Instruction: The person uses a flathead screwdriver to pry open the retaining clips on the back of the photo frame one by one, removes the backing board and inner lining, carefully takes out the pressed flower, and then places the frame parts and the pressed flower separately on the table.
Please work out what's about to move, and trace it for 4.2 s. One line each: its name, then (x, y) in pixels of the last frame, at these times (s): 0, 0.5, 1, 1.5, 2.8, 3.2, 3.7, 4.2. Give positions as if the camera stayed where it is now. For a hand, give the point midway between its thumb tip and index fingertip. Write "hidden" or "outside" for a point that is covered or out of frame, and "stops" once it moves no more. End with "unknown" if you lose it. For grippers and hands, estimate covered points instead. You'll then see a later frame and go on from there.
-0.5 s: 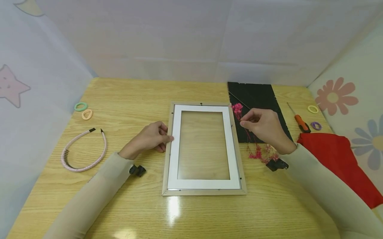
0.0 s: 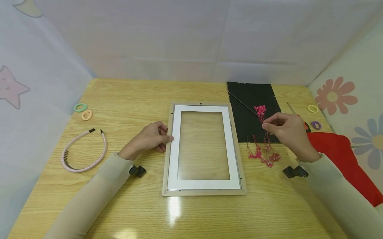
pink pressed flower sprig: (263, 119) (283, 129) (286, 140) (283, 145) (284, 149) stops
right hand: (258, 125) (278, 133) (283, 145) (280, 151) (205, 191) stops

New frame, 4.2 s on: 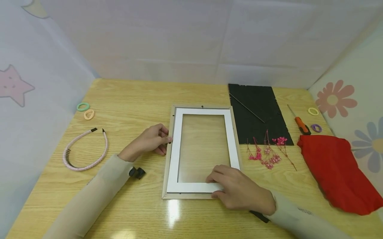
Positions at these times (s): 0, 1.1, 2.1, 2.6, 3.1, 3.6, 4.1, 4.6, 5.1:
white paper mat border: (203, 148) (201, 118) (132, 104) (140, 106) (141, 108) stops
left hand: (165, 137) (163, 155) (163, 158) (163, 159) (163, 158) (162, 158) (162, 158) (164, 157) (164, 162)
right hand: (204, 190) (201, 158) (128, 126) (131, 131) (133, 135) (136, 138) (138, 136) (199, 134) (235, 158)

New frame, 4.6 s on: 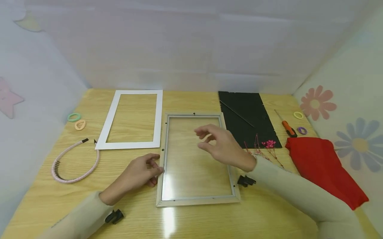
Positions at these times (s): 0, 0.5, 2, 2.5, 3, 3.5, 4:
light wooden photo frame: (196, 157) (197, 157) (195, 161) (195, 162) (194, 162) (195, 166) (196, 170)
clear plastic sheet: (196, 157) (196, 157) (195, 160) (196, 159) (196, 158) (198, 159) (205, 153)
left hand: (157, 163) (157, 169) (153, 171) (154, 171) (155, 172) (157, 178) (156, 182)
right hand: (191, 138) (227, 162) (225, 163) (224, 157) (217, 151) (217, 151) (223, 149)

